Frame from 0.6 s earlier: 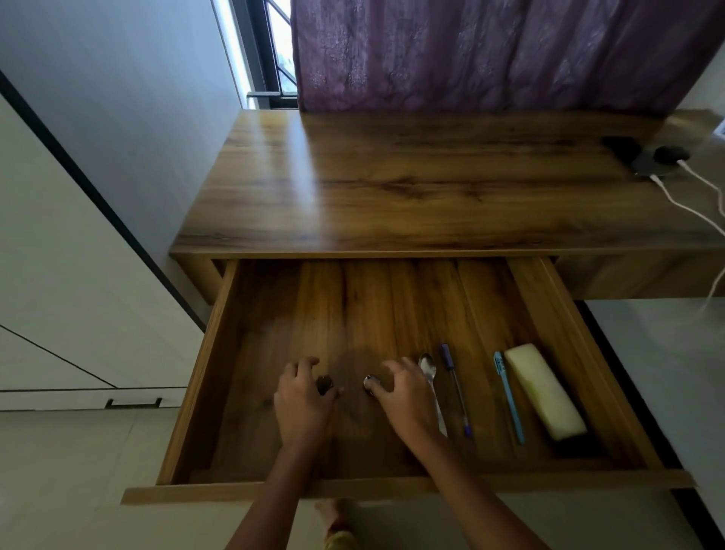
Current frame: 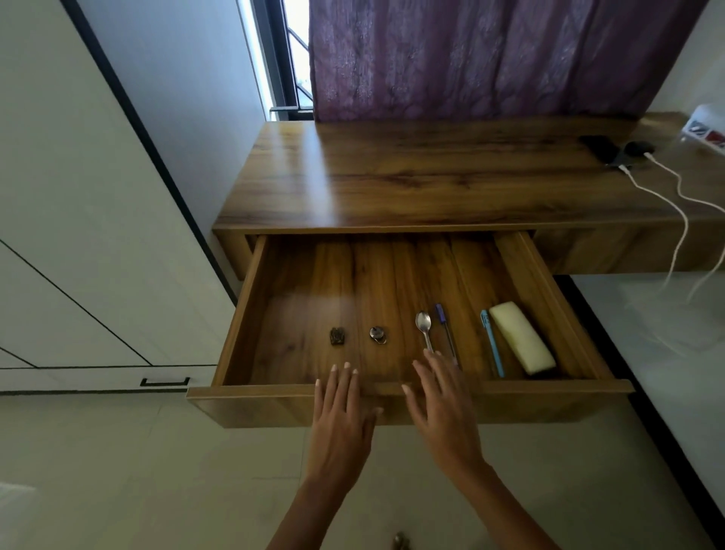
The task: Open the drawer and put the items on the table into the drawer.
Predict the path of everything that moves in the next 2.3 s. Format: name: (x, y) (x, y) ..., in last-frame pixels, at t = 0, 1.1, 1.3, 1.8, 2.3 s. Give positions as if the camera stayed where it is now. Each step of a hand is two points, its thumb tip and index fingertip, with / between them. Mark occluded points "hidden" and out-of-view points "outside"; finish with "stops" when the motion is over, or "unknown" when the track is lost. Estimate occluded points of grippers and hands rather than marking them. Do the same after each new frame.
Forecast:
wooden desk drawer: (402, 335) (397, 316) (395, 298) (392, 266) (388, 262)
left hand: (374, 401)/(352, 379) (381, 389)/(349, 325) (379, 360)/(350, 297) (375, 303)/(353, 241) (381, 280)/(351, 244)
right hand: (407, 381)/(416, 364) (380, 382)/(428, 327) (379, 348)/(423, 301) (378, 277)/(414, 241) (374, 256)/(409, 224)

